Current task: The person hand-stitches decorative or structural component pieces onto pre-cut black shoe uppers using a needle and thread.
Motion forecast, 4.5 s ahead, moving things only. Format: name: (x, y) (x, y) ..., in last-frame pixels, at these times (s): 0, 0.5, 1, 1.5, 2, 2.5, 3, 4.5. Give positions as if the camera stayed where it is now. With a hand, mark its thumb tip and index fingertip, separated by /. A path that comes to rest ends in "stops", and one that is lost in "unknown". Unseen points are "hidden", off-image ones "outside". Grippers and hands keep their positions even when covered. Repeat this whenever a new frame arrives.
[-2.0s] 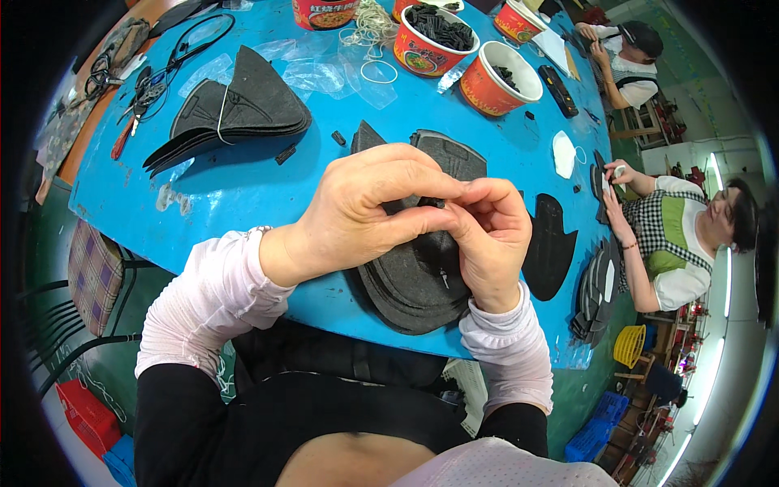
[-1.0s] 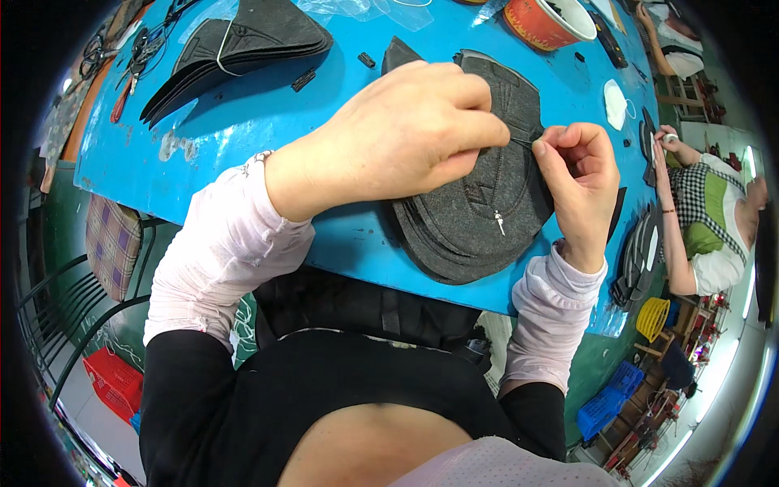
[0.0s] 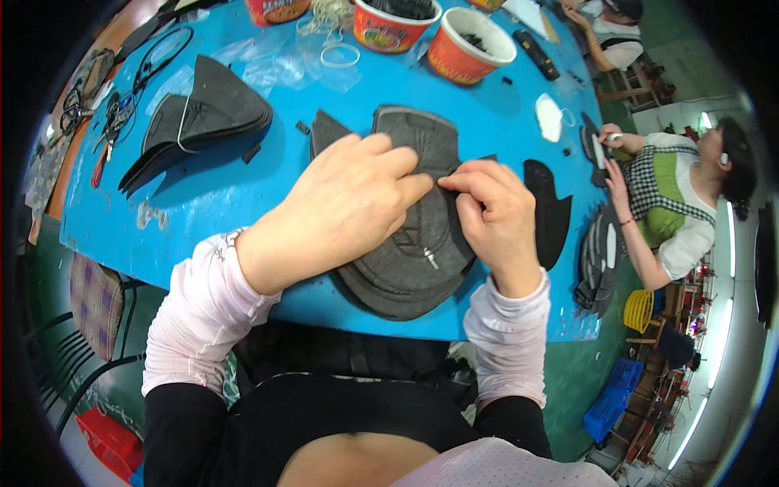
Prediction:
thin black strip: hidden (419, 153) (438, 152) (453, 151) (441, 171) (442, 171) hidden hidden
thin black strip: hidden hidden hidden hidden hidden hidden (436, 129) (421, 156)
left hand: (391, 204)/(422, 179) (423, 176)/(423, 145) (433, 193)/(443, 166) (406, 154)/(421, 140) (401, 182)/(422, 166) (403, 185)/(425, 167) (424, 147)/(435, 127) (379, 141)/(390, 129)
right hand: (463, 190)/(456, 180) (430, 164)/(438, 143) (434, 191)/(444, 171) (481, 157)/(500, 145) (457, 171)/(473, 160) (473, 179)/(460, 166) (498, 149)/(499, 124) (443, 156)/(470, 144)

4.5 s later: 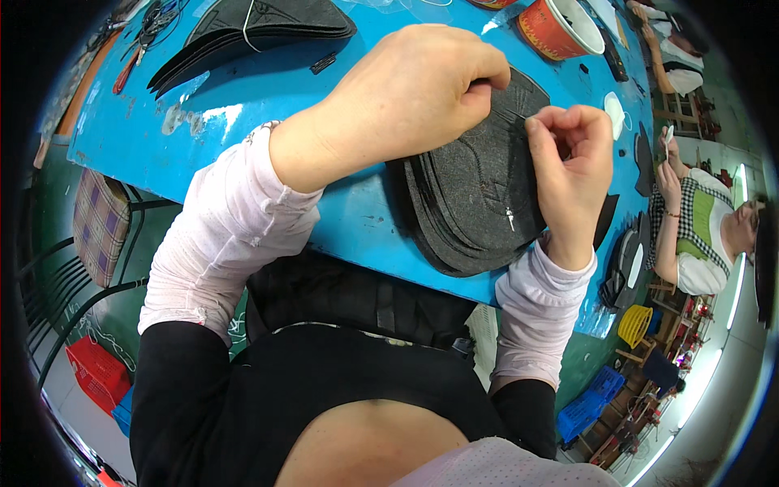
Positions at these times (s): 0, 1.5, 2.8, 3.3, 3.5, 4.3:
small block of black strips: (388, 50) (388, 50) (388, 50) (388, 50) (388, 50) (414, 23)
left hand: (482, 85)/(495, 77) (554, 138)/(567, 115) (465, 133)/(472, 125) (467, 133)/(475, 124) (475, 99)/(493, 92) (390, 43)/(397, 39)
right hand: (532, 120)/(560, 118) (540, 152)/(560, 132) (513, 131)/(531, 123) (529, 149)/(513, 132) (570, 148)/(559, 129) (593, 140)/(590, 124)

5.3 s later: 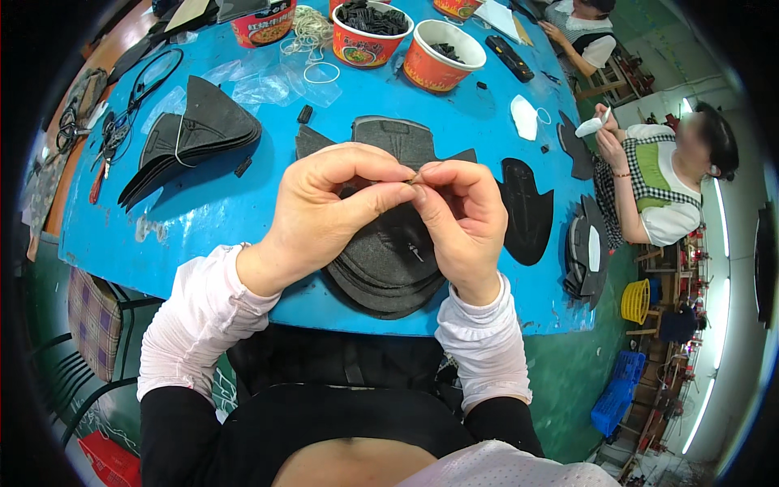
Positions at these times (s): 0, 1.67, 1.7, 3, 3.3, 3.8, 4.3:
thin black strip: (415, 179) (422, 180) (422, 180) (433, 182) hidden hidden hidden
left hand: (401, 198)/(404, 181) (391, 194)/(405, 177) (391, 194)/(405, 177) (392, 205)/(407, 188) (407, 160)/(415, 151) (417, 170)/(424, 158) (363, 187)/(362, 178)
right hand: (416, 193)/(427, 177) (438, 182)/(455, 167) (438, 182)/(454, 167) (459, 185)/(446, 172) (429, 164)/(437, 137) (432, 172)/(439, 149) (418, 182)/(430, 169)

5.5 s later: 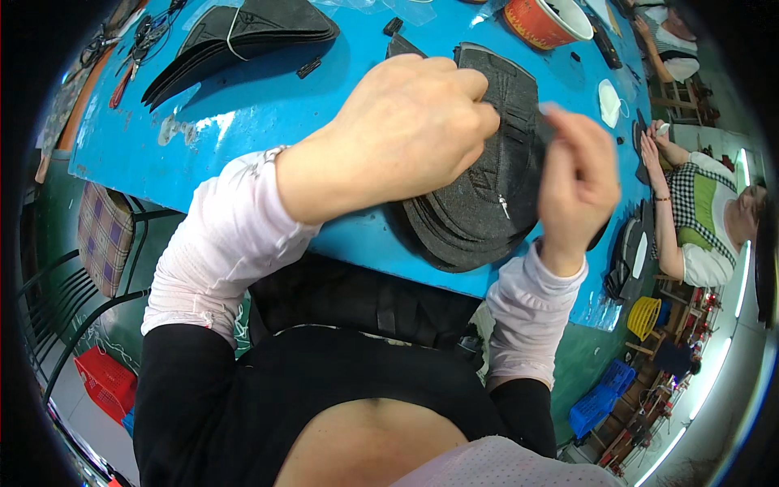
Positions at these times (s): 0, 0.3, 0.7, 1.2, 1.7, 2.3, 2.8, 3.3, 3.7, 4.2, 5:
black shoe upper with white mark: (497, 149) (497, 149) (490, 138) (492, 139) (573, 154) (580, 184) (602, 189) stops
thin black strip: hidden hidden hidden hidden hidden (494, 73) (499, 98) (504, 111) (509, 121) stops
left hand: (456, 121)/(477, 115) (465, 47)/(470, 30) (467, 42)/(475, 30) (469, 59)/(481, 52) (446, 36)/(455, 25) (490, 84)/(508, 63) (481, 101)/(495, 79) (482, 117)/(499, 98) (484, 125)/(506, 108) (480, 130)/(507, 113) (466, 101)/(497, 93)
right hand: (556, 135)/(551, 114) (558, 140)/(578, 139) (594, 164)/(601, 168) (530, 156)/(563, 146) (640, 186)/(652, 183) (596, 171)/(608, 164) (495, 117)/(510, 102) (497, 124)/(514, 112) (504, 131)/(519, 123) (514, 132)/(525, 116) (533, 128)/(532, 116)

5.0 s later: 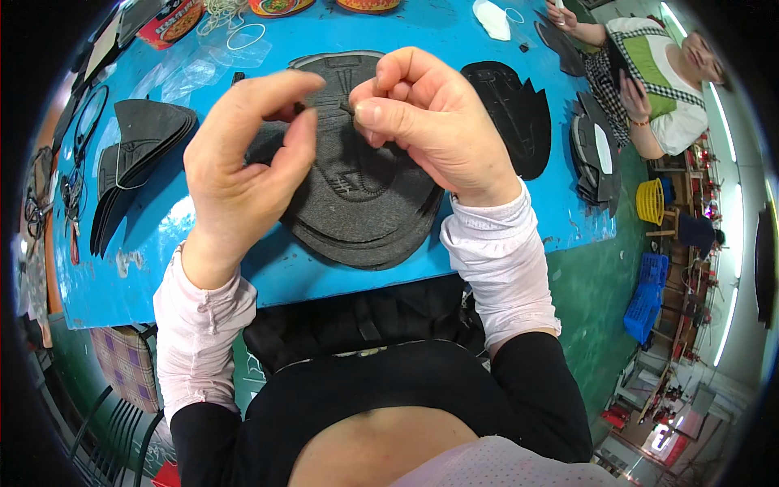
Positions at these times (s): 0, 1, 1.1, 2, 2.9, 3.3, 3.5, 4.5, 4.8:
thin black strip: (347, 108) (395, 123) (393, 123) (396, 122) (368, 113) (362, 127) (373, 114) (362, 113) (360, 114)
left hand: (302, 117)/(316, 94) (339, 157)/(349, 136) (340, 158)/(349, 137) (343, 159)/(368, 124) (319, 131)/(319, 117) (303, 150)/(302, 143) (315, 154)/(314, 148) (322, 157)/(324, 151) (321, 162)/(321, 158)
right hand: (370, 100)/(374, 86) (407, 114)/(423, 90) (402, 115)/(418, 92) (401, 115)/(414, 94) (384, 109)/(406, 83) (374, 118)/(392, 93) (375, 116)/(392, 94) (369, 108)/(376, 92) (365, 111)/(375, 90)

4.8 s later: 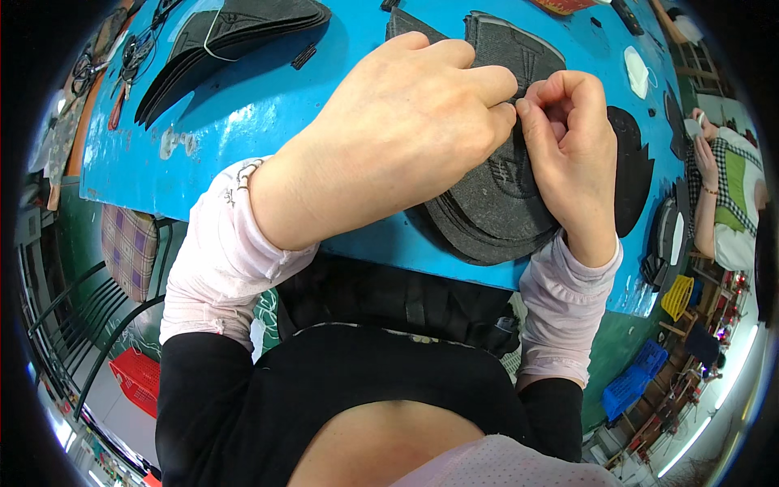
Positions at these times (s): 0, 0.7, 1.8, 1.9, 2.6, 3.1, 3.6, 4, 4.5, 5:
thin black strip: (514, 101) (538, 117) (538, 117) hidden hidden hidden hidden hidden hidden hidden
left hand: (470, 129)/(471, 125) (455, 127)/(490, 109) (481, 135)/(525, 118) (492, 136)/(539, 118) (452, 115)/(501, 103) (426, 77)/(471, 65) (422, 82)/(467, 71) (427, 82)/(473, 71) (432, 88)/(475, 79) (435, 82)/(461, 73)
right hand: (523, 102)/(544, 89) (572, 116)/(596, 113) (565, 132)/(566, 117) (573, 143)/(566, 123) (538, 123)/(539, 114) (588, 104)/(593, 100) (653, 442)/(626, 483) (671, 400)/(664, 421) (538, 97)/(525, 80) (477, 112)/(487, 113)

